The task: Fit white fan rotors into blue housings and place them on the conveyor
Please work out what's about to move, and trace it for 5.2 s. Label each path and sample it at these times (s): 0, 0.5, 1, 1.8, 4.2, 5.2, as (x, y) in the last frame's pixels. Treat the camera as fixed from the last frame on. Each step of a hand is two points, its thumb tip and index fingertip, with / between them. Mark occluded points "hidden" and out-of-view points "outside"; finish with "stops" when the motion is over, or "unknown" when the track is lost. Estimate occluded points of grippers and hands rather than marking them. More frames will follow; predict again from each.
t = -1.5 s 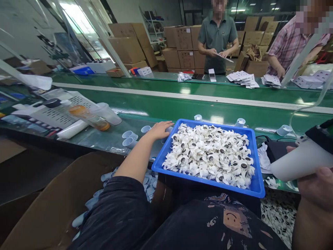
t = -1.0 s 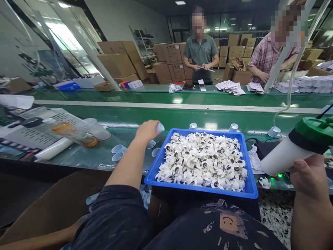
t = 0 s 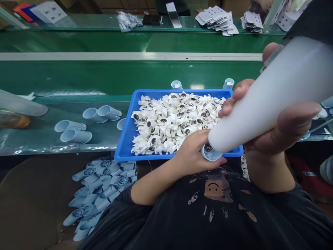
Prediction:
white dispenser tool with green cap: (276, 94) (277, 96) (274, 101) (274, 101) (281, 103) (277, 98)
light blue fan housing: (211, 151) (200, 144) (162, 131) (176, 137) (166, 84) (166, 84)
light blue fan housing: (122, 124) (122, 124) (122, 124) (122, 124) (119, 126) (213, 152)
white fan rotor: hidden hidden hidden (208, 133) (166, 83) (166, 83)
left hand: (227, 157)/(221, 144) (208, 151)/(206, 127) (174, 133)/(163, 118) (178, 144)/(173, 125) (125, 130)/(123, 119) (225, 157)/(219, 147)

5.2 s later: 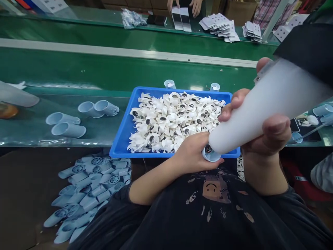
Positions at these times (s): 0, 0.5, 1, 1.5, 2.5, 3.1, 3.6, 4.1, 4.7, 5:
white dispenser tool with green cap: (276, 101) (265, 97) (281, 88) (281, 88) (281, 88) (281, 88) (281, 88) (284, 104) (286, 105) (276, 107)
light blue fan housing: (211, 152) (213, 151) (170, 128) (172, 127) (189, 146) (118, 69) (153, 83) stops
light blue fan housing: (106, 108) (106, 108) (106, 108) (106, 108) (106, 108) (106, 108) (101, 100) (94, 91) (210, 157) (210, 157)
white fan rotor: hidden hidden hidden hidden (195, 144) (115, 69) (152, 81) stops
left hand: (223, 157)/(218, 147) (221, 157)/(218, 142) (185, 136)/(178, 120) (187, 134)/(178, 116) (195, 146)/(195, 132) (127, 80)/(113, 63) (131, 77)/(127, 72) (112, 99)/(92, 81) (222, 169)/(220, 147) (227, 167)/(218, 151)
right hand: (270, 107)/(231, 101) (288, 84)/(236, 89) unknown

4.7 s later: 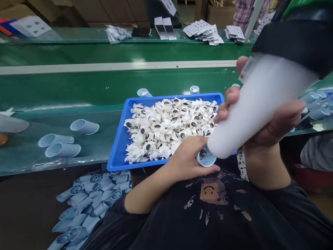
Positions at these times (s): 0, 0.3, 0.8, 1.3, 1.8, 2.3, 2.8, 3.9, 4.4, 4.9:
white dispenser tool with green cap: (265, 97) (258, 99) (262, 97) (275, 100) (275, 100) (275, 100) (275, 100) (275, 100) hidden hidden
light blue fan housing: (206, 156) (207, 156) (205, 154) (136, 136) (144, 137) (144, 138) (175, 153) (125, 81) (142, 88) (142, 88)
light blue fan housing: (84, 127) (84, 127) (84, 127) (84, 127) (84, 127) (84, 127) (84, 127) (84, 127) (87, 120) (91, 111)
white fan rotor: hidden hidden hidden hidden hidden (193, 134) (181, 151) (124, 79) (141, 86) (141, 86)
left hand: (219, 166)/(215, 145) (223, 164)/(214, 150) (213, 167)/(213, 135) (154, 137)/(139, 124) (160, 139)/(149, 125) (162, 143)/(146, 127) (182, 157)/(179, 141) (133, 89)/(119, 73) (97, 100)/(85, 91) (108, 118)/(79, 102)

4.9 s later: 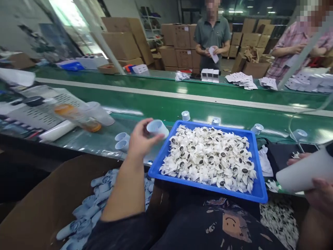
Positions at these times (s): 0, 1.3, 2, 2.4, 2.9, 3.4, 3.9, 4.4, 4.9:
white dispenser tool with green cap: hidden (295, 153) (306, 138) (306, 138) (306, 138) (306, 138) (306, 138) (306, 138) (302, 165)
light blue fan housing: (157, 128) (239, 200) (188, 160) (187, 158) (207, 178) (208, 181) (207, 171) (186, 119) (193, 120)
light blue fan housing: (122, 138) (122, 138) (122, 138) (122, 138) (122, 138) (122, 138) (122, 138) (146, 133) (164, 130)
white fan rotor: hidden hidden hidden hidden (215, 176) (209, 181) (206, 171) (197, 137) (192, 119)
left hand: (165, 136)/(154, 121) (254, 215)/(247, 191) (201, 165)/(192, 151) (200, 164)/(187, 147) (215, 186)/(214, 167) (214, 182)/(213, 169) (218, 186)/(213, 160) (189, 116)/(186, 111) (169, 132)/(165, 128)

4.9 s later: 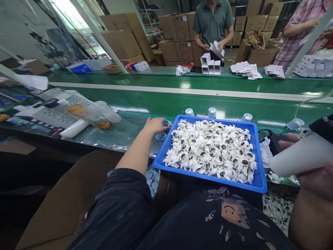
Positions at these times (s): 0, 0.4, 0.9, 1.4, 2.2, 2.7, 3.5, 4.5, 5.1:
white dispenser tool with green cap: (304, 154) (319, 159) (298, 150) (297, 156) (292, 153) (290, 136) stops
light blue fan housing: (166, 124) (195, 158) (239, 190) (241, 193) (230, 177) (185, 147) (184, 156) (213, 168) (185, 117)
white fan rotor: hidden hidden hidden hidden hidden hidden (212, 157) (215, 167) (186, 116)
left hand: (171, 126)/(166, 123) (195, 168)/(198, 147) (250, 200)/(244, 181) (251, 200)/(246, 185) (236, 188)/(235, 170) (193, 153)/(185, 139) (196, 164)/(190, 146) (217, 171)/(218, 158) (190, 123)/(187, 111)
right hand: (324, 156)/(306, 132) (323, 171)/(304, 142) outside/(282, 150) outside/(274, 115) (332, 145)/(282, 122) (217, 160)/(212, 158) (211, 160)/(209, 158) (211, 169)/(211, 168) unknown

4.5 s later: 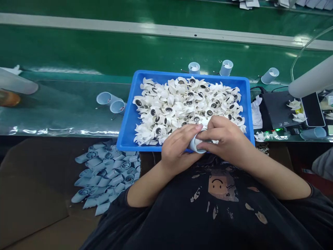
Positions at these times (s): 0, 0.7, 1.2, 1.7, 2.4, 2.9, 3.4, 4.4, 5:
white dispenser tool with green cap: (313, 80) (313, 80) hidden hidden outside outside (265, 121) stops
light blue fan housing: (198, 142) (146, 69) (154, 64) stops
light blue fan housing: (106, 99) (106, 99) (106, 99) (64, 103) (224, 153) (226, 155) (113, 151) (180, 160) (186, 149)
white fan rotor: (202, 140) (147, 67) (153, 62) stops
white fan rotor: hidden hidden hidden hidden hidden hidden hidden (186, 130) (200, 137)
left hand: (204, 143)/(205, 128) (159, 81)/(148, 59) (123, 69)/(119, 61) (94, 108)/(39, 77) (240, 158)/(231, 144) (242, 172)/(240, 141) (134, 154)/(115, 135) (179, 190)/(191, 144) (194, 156)/(190, 134)

